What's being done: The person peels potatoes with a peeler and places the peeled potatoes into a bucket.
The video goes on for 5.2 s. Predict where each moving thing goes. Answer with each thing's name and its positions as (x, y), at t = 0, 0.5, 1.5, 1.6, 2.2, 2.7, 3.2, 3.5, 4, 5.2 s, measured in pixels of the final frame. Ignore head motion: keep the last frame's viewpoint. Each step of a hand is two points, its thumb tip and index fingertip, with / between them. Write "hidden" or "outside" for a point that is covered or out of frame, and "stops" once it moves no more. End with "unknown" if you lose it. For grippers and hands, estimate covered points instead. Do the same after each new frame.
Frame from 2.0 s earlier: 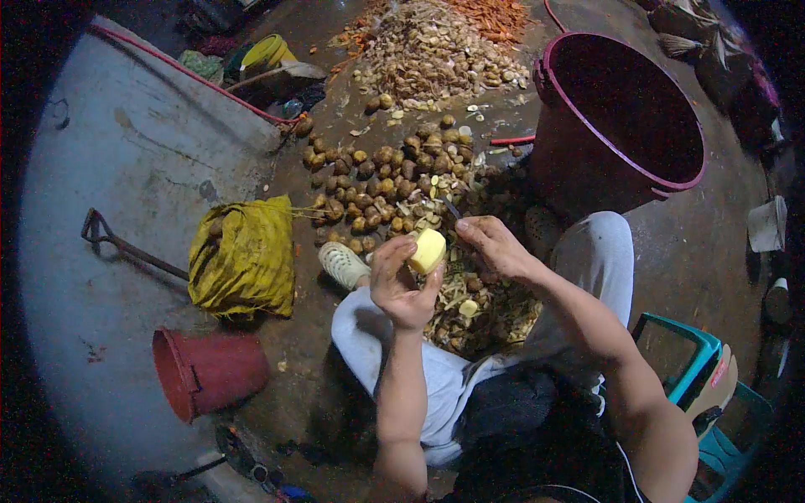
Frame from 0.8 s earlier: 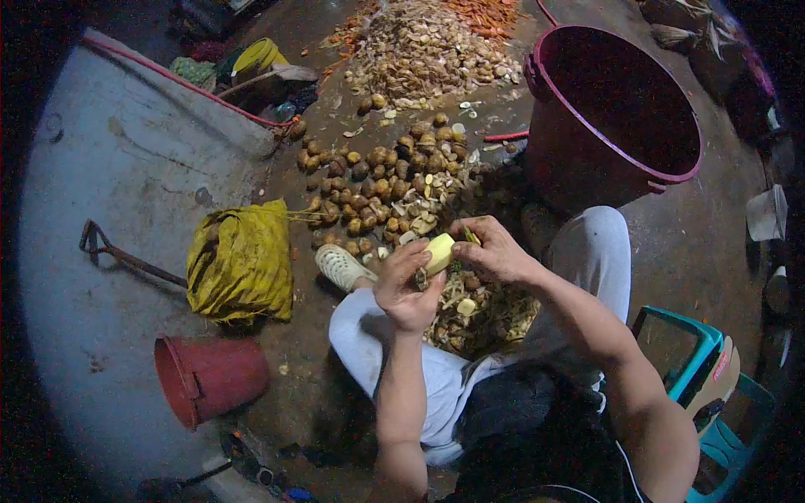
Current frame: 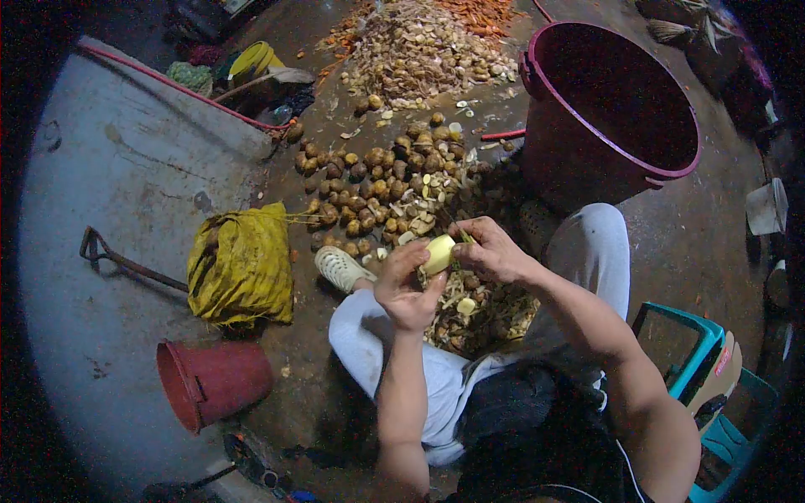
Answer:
peeled potato with cut ends: (438, 254) (436, 257) (424, 257) (427, 254) (519, 209) hidden hidden hidden hidden hidden
oval potato: hidden hidden hidden hidden hidden hidden (372, 267) (372, 267) hidden (400, 258)
green-handled knife: (464, 235) (454, 234) (464, 236) (470, 222) (524, 175) (503, 201) (448, 263) (448, 251) (449, 231) (423, 244)
left hand: (442, 273)/(425, 253) (442, 275)/(422, 246) (421, 279)/(412, 240) (424, 274)/(409, 236) (517, 208)/(514, 194) (465, 182)/(458, 169) (356, 263)/(354, 260) (391, 277)/(385, 277) (377, 261)/(363, 264) (417, 257)/(393, 227)
right hand: (456, 252)/(448, 245) (455, 240)/(458, 245) (458, 252)/(477, 253) (467, 225)/(482, 246) (529, 177)/(536, 196) (507, 220)/(511, 212) (457, 264)/(459, 259) (465, 265)/(462, 251) (448, 236)/(451, 232) (454, 241)/(439, 223)

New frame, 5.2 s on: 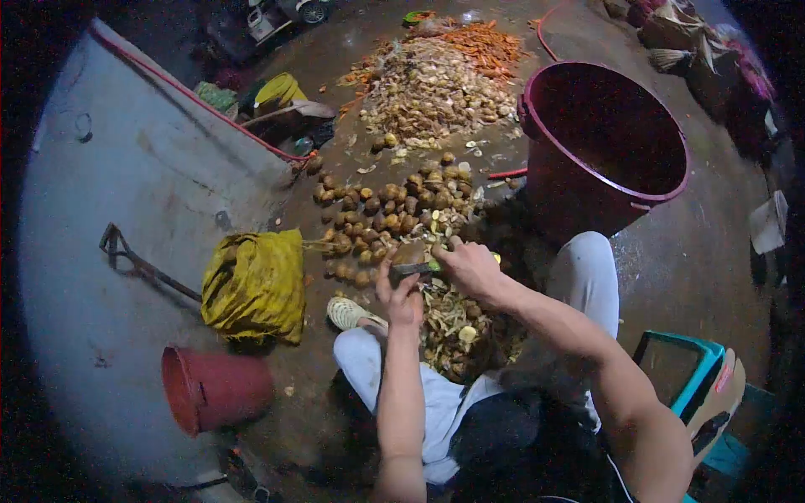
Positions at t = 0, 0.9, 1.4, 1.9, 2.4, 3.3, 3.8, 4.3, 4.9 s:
oval potato: (404, 277) (407, 268) (405, 271) (422, 276) (420, 279) (412, 273) stops
green-handled knife: (425, 267) (441, 254) (442, 262) (457, 216) (477, 191) (482, 188) (474, 192) (461, 210) (471, 201)
Y-shaped metal peeler: hidden hidden hidden (427, 264) (442, 246) (444, 233) (441, 234) (427, 256) (432, 248)
left hand: (418, 276)/(399, 250) (410, 289)/(398, 254) (400, 289)/(397, 257) (428, 299)/(414, 259) (418, 301)/(415, 258) (405, 291)/(409, 256) stops
right hand: (453, 264)/(440, 249) (456, 268)/(454, 263) (457, 283)/(458, 269) (445, 255)/(446, 219) (455, 231)/(460, 201) (454, 230)/(461, 198) (449, 233)/(457, 203) (445, 247)/(449, 212) (448, 241)/(454, 206)

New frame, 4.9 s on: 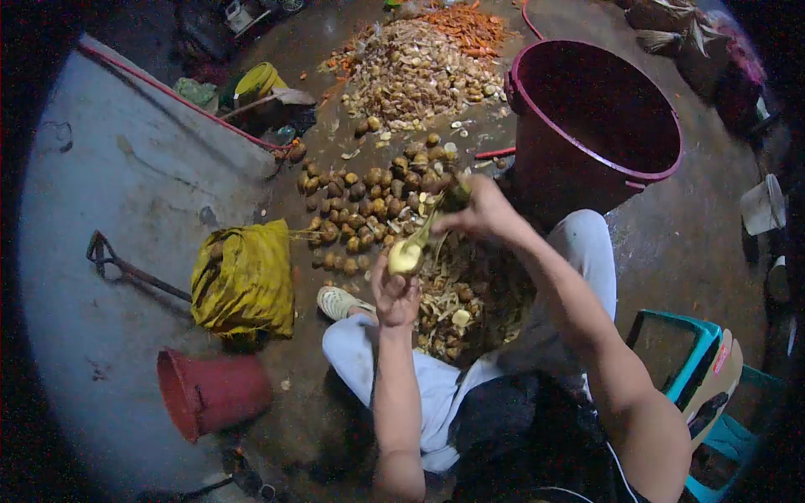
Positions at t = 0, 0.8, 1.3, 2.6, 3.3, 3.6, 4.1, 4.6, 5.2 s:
green-handled knife: (460, 181) (458, 176) (471, 165) (471, 160) (457, 169) (452, 164) (493, 136) (466, 139) (401, 177)
Y-shaped metal peeler: (421, 233) (422, 233) (432, 219) (436, 218) (428, 229) (447, 224) (491, 177) (470, 188) (416, 231)
left hand: (395, 279)/(395, 245) (394, 278)/(394, 245) (390, 274)/(396, 247) (416, 277)/(404, 237) (404, 257)/(408, 242) (412, 264)/(418, 261) (468, 256)/(462, 251) (451, 242)/(441, 228) (426, 286)/(403, 248)
right hand: (438, 225)/(442, 187) (440, 224)/(443, 187) (443, 215)/(449, 182) (451, 198)/(458, 164) (437, 205)/(443, 166) (446, 187)/(448, 156) (515, 140)/(500, 130) (480, 147)/(487, 142) (410, 190)/(422, 186)

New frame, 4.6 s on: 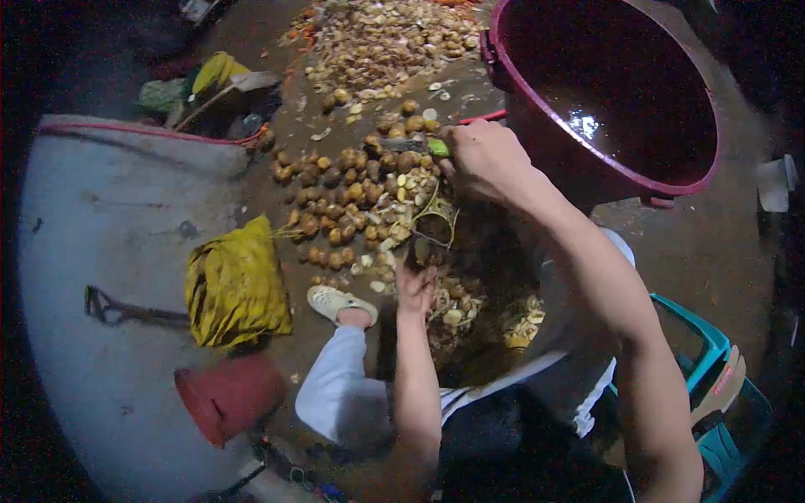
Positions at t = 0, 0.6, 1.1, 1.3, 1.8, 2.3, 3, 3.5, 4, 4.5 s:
green-handled knife: (425, 146) (333, 230) (339, 263) (347, 205) (328, 273) (354, 207) (347, 227) (362, 209) (368, 202) (346, 238)
Y-shaped metal peeler: (435, 218) (365, 294) (376, 318) (378, 269) (371, 322) (377, 273) (377, 285) (383, 272) (384, 271) (386, 305)
left hand: (426, 262)/(415, 240) (379, 371)/(351, 319) (383, 372)/(363, 311) (390, 369)/(363, 311) (377, 375)/(357, 316) (366, 383)/(352, 324) (354, 369)/(351, 320) (354, 371)/(352, 326) (355, 355)/(347, 316) (386, 373)/(361, 336)
right hand: (445, 157)/(456, 146) (347, 248)/(365, 233) (352, 248)/(361, 236) (361, 225)/(378, 211) (346, 264)/(364, 246) (361, 226)/(382, 216) (361, 237)/(378, 223) (367, 228)/(390, 215) (374, 221)/(396, 208) (363, 243)/(380, 222)

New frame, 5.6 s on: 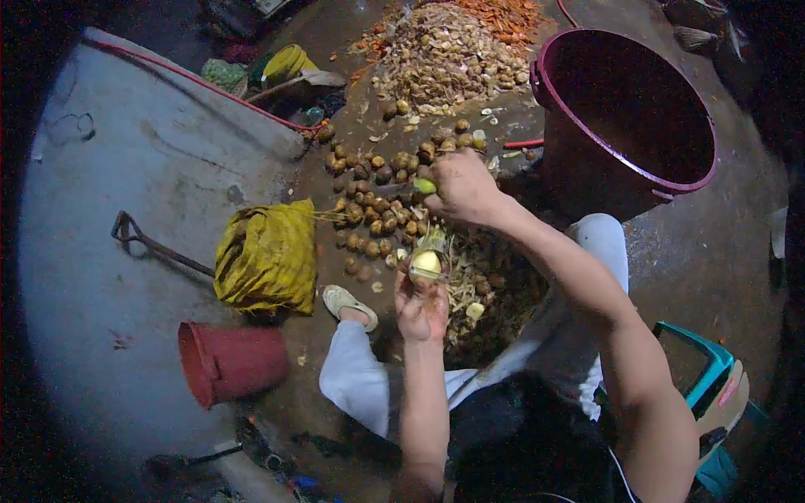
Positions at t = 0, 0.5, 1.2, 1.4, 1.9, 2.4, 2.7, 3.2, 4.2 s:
oval potato: (425, 267) (416, 267) (420, 266) (425, 264) (428, 267) (423, 265) (435, 254) hidden hidden
green-handled knife: (415, 186) (438, 159) (429, 167) (417, 185) (438, 160) (455, 156) (492, 169) (507, 153) hidden
Y-shaped metal peeler: (430, 249) (441, 224) (437, 226) (429, 248) (445, 223) (467, 221) hidden hidden hidden
left hand: (419, 281)/(412, 260) (404, 282)/(407, 254) (410, 283)/(410, 257) (405, 279)/(417, 259) (425, 283)/(417, 255) (414, 275)/(414, 256) (430, 246)/(429, 240) (451, 186)/(451, 180) (385, 223)/(377, 224)
right hand: (429, 193)/(441, 181) (444, 173)/(459, 164) (433, 183)/(444, 173) (431, 190)/(430, 177) (443, 177)/(450, 166) (472, 159)/(480, 154) (502, 156)/(508, 158) (517, 161)/(524, 157) (474, 181)/(476, 180)

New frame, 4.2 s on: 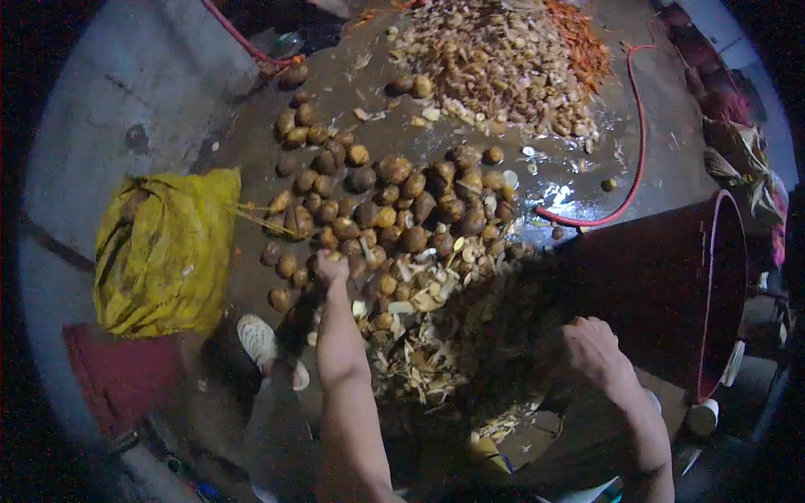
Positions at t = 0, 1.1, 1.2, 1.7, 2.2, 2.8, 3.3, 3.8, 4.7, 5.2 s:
green-handled knife: hidden (544, 448) (547, 473) (587, 453) (578, 439) (592, 439) (592, 457) (560, 497) outside (606, 426)
Y-shaped metal peeler: hidden (518, 479) (516, 499) (541, 487) (535, 475) (542, 477) (543, 491) outside outside (557, 466)
left hand: (343, 255)/(331, 251) outside outside outside outside outside outside outside outside outside
right hand: (571, 346)/(572, 345) (559, 452)/(565, 426) (559, 476)/(566, 451) (585, 463)/(594, 439) (576, 454)/(580, 426) (581, 457)/(591, 432) (583, 471)/(592, 448) (581, 492)/(591, 466) (586, 498)/(595, 481) (598, 442)/(609, 418)

